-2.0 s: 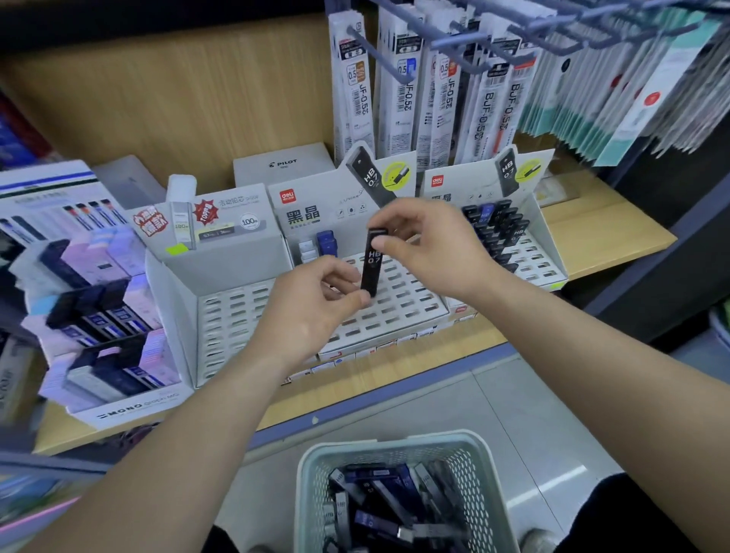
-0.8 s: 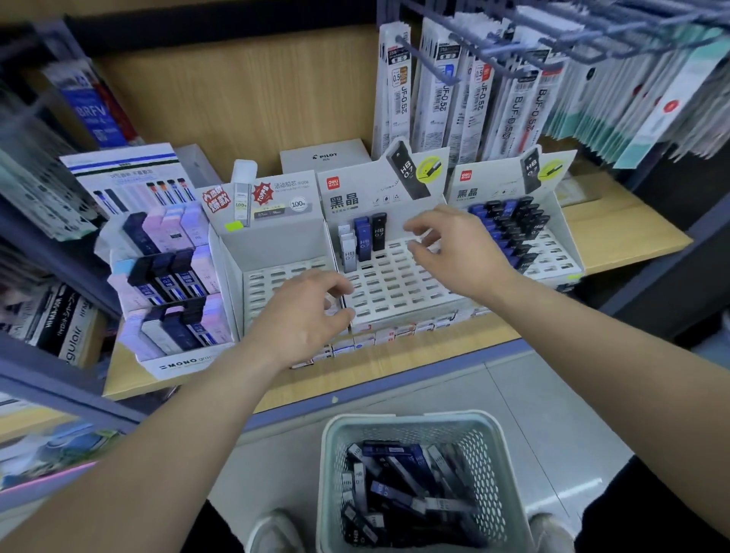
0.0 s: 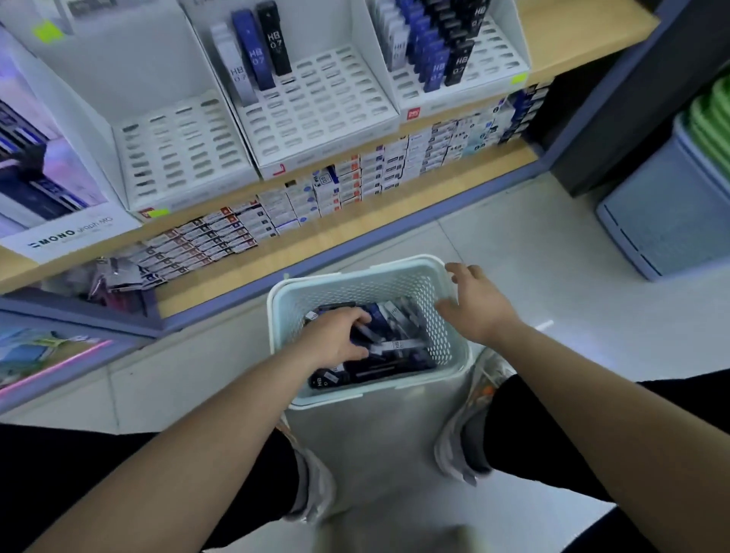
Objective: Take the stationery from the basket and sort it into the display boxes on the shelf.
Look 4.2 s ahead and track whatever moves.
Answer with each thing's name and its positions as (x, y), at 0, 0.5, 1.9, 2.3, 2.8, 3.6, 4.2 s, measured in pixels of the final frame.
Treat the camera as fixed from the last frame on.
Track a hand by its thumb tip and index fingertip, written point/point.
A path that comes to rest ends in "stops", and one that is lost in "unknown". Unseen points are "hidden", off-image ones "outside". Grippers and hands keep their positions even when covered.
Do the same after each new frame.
blue pencil lead case: hidden hidden hidden (388, 312) (386, 296) (385, 263) (383, 187)
blue pencil lead case: hidden hidden hidden hidden hidden (341, 240) (324, 181)
blue pencil lead case: hidden hidden hidden hidden hidden (333, 261) (303, 217)
left hand: (370, 352)/(369, 317) (385, 353)/(386, 309) (399, 299)/(394, 289) (392, 277)/(388, 277) (389, 275)/(392, 273) (368, 255)/(352, 260) (361, 229)/(333, 214)
right hand: (437, 304)/(448, 266) (434, 312)/(446, 294) (433, 313)/(446, 298) (405, 299)/(407, 287) (390, 301)/(383, 308) (403, 278)/(391, 268) (389, 189)/(389, 143)

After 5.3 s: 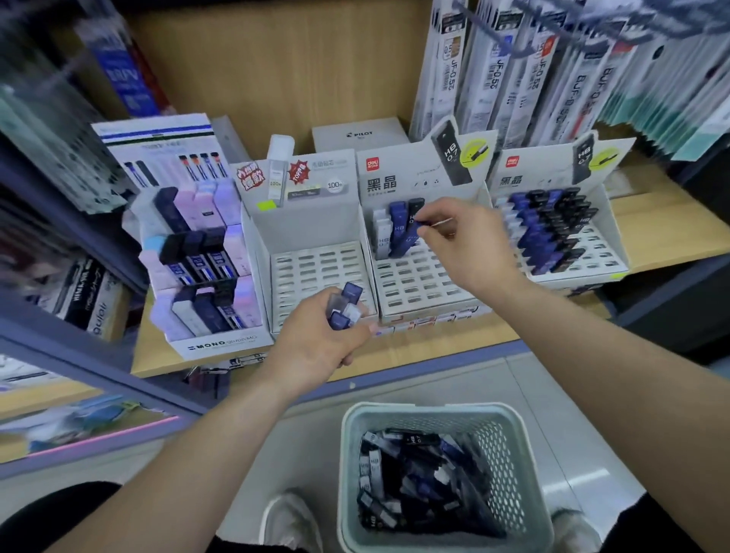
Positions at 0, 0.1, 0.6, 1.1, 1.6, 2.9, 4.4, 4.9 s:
blue pencil lead case: (351, 293) (346, 293) (338, 295) (342, 293) (367, 290) (420, 247) (404, 248) (404, 248)
translucent white pencil lead case: (351, 312) (347, 312) (337, 315) (342, 312) (368, 312) (338, 316) (365, 283) (399, 292)
blue pencil lead case: (339, 320) (334, 321) (325, 324) (330, 322) (353, 319) (332, 326) (352, 296) (342, 299)
left hand: (374, 320)/(361, 314) (369, 320)/(356, 315) (360, 321)/(349, 316) (363, 320)/(354, 314) (387, 319)/(379, 314) (372, 331)/(358, 318) (385, 278)/(388, 276) (376, 287)/(372, 289)
right hand: (424, 227)/(415, 220) (424, 224)/(415, 216) (420, 221)/(412, 214) (415, 235)/(398, 214) (368, 289)/(361, 290) (433, 231)/(426, 217) (372, 327)/(383, 314) (415, 300)/(406, 291)

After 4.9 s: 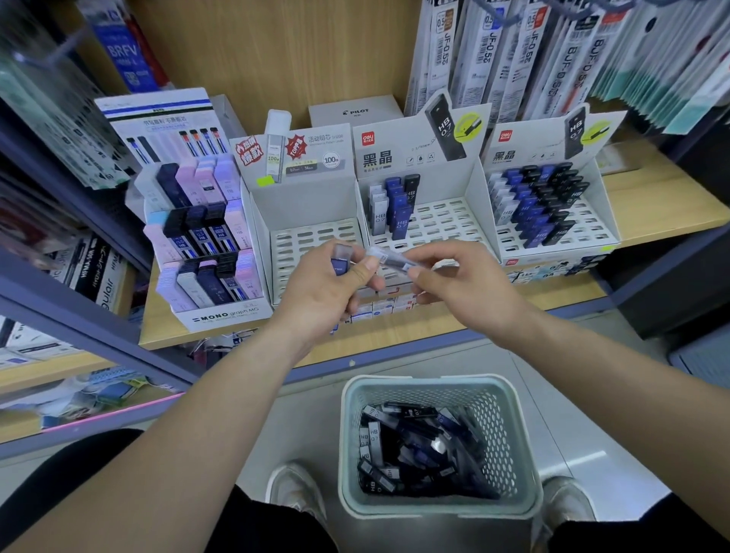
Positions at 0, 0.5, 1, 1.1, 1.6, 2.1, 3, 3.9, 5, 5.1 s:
translucent white pencil lead case: (395, 261) (397, 275) (422, 280) (429, 276) (471, 225) (569, 188) (515, 216) hidden hidden hidden
blue pencil lead case: (340, 268) (345, 271) (361, 279) (366, 279) (386, 277) (458, 247) (448, 250) (462, 238) (491, 212) (527, 189)
translucent white pencil lead case: (342, 252) (347, 256) (363, 266) (365, 266) (380, 265) (449, 242) (437, 238) (434, 239) (411, 238) (429, 232)
left hand: (372, 256)/(368, 259) (381, 274)/(381, 255) (389, 276)/(390, 268) (387, 280)/(393, 266) (396, 275)/(403, 260) (465, 252)/(475, 239) (453, 242)/(461, 237) (461, 247)/(463, 242) (417, 240)/(429, 225) (435, 234)/(448, 219)
right hand: (410, 268)/(401, 259) (412, 285)/(405, 264) (421, 288)/(414, 248) (427, 279)/(420, 244) (482, 208)/(479, 196) (593, 168)/(595, 157) (530, 205)/(524, 199) (470, 225)/(467, 216) (498, 196)/(505, 183) (537, 175)/(548, 159)

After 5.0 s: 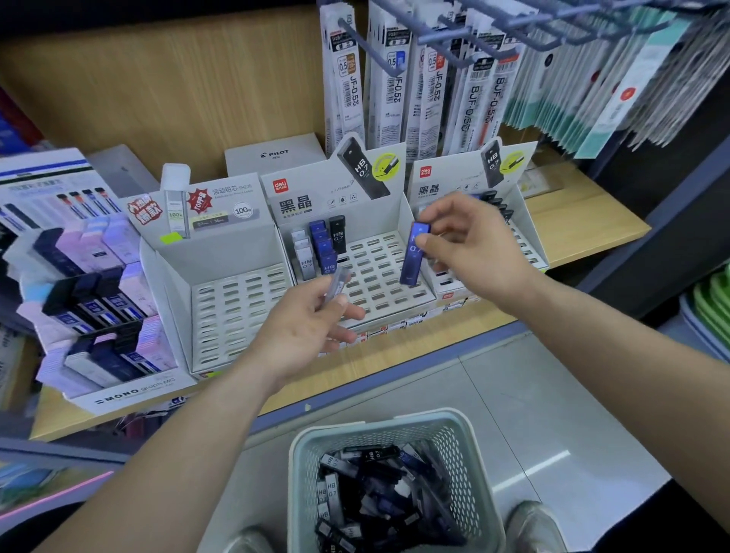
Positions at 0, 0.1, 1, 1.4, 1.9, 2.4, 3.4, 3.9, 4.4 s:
blue pencil lead case: (414, 254) (445, 229) (488, 206) (479, 209) stops
translucent white pencil lead case: (335, 287) (351, 281) (393, 271) (391, 276) (401, 269) (365, 265) (361, 272) (325, 269) (315, 270)
left hand: (341, 289)/(354, 271) (358, 282)/(371, 265) (405, 271)/(407, 261) (403, 275)/(408, 265) (407, 275)/(413, 262) (383, 268)/(372, 251) (338, 303)/(331, 295) (297, 343)/(287, 313) (297, 340)/(288, 313)
right hand: (419, 238)/(422, 225) (454, 214)/(460, 199) (492, 203)/(493, 196) (489, 202)/(480, 198) (428, 239)/(415, 232) (401, 268)/(397, 268) (369, 250)/(366, 244) (322, 260)/(316, 257) (303, 264)/(299, 262)

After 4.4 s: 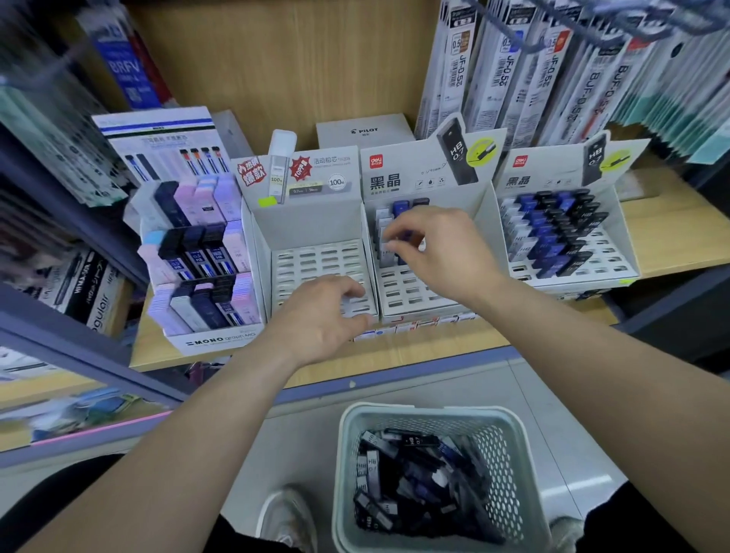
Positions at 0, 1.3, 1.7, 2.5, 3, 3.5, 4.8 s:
left hand: (371, 314)/(362, 288) (437, 503)/(433, 461) (438, 498)/(428, 430) (436, 473)/(434, 443) (466, 473)/(458, 446) (461, 477)/(453, 448) (494, 408)/(486, 404)
right hand: (388, 241)/(384, 239) (519, 466)/(535, 434) (505, 465)/(514, 458) (509, 469)/(515, 465) (509, 467)/(515, 464) (510, 469)/(516, 465) (570, 400)/(553, 396)

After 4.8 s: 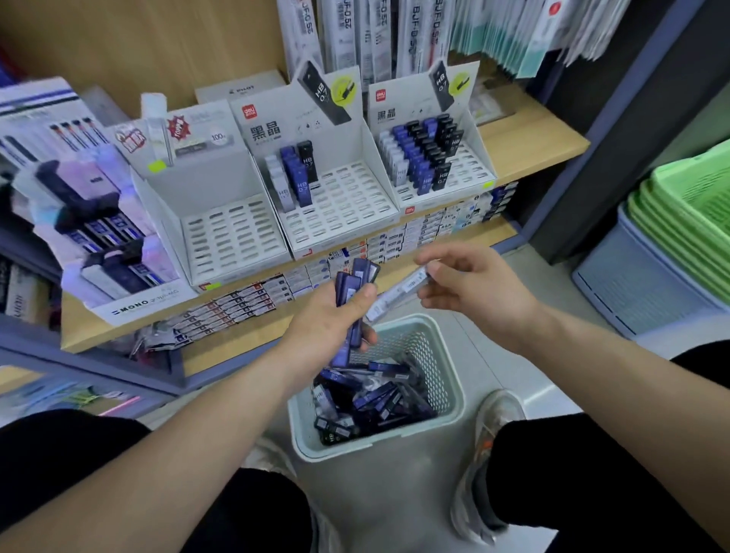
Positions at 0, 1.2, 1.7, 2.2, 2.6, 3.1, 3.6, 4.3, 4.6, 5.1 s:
translucent white pencil lead case: (397, 293) (369, 299) (341, 226) (292, 197) (287, 198) stops
black pencil lead case: (372, 274) (341, 228) (278, 230) (250, 222) (240, 228) (241, 219) (268, 215) (298, 237) (320, 229) (453, 142)
bunch of blue pencil lead cases: (349, 308) (321, 254) (252, 246) (223, 237) (215, 242) (216, 233) (217, 221) (256, 221) (270, 218) (341, 188)
left hand: (374, 286)/(374, 290) (350, 258)/(340, 249) (279, 247)/(274, 243) (247, 236)/(242, 239) (238, 241)/(233, 238) (241, 232)/(235, 220) (245, 219)/(237, 214) (276, 229)/(274, 219) (286, 224)/(286, 217) (354, 195)/(356, 191)
right hand: (429, 268)/(415, 267) (370, 311)/(358, 263) (346, 196)/(352, 187) (301, 183)/(301, 178) (290, 182)/(280, 181) (247, 206)/(243, 200) (280, 216)/(281, 208) (291, 237)/(285, 210) (316, 214)/(325, 203) (461, 125)/(457, 114)

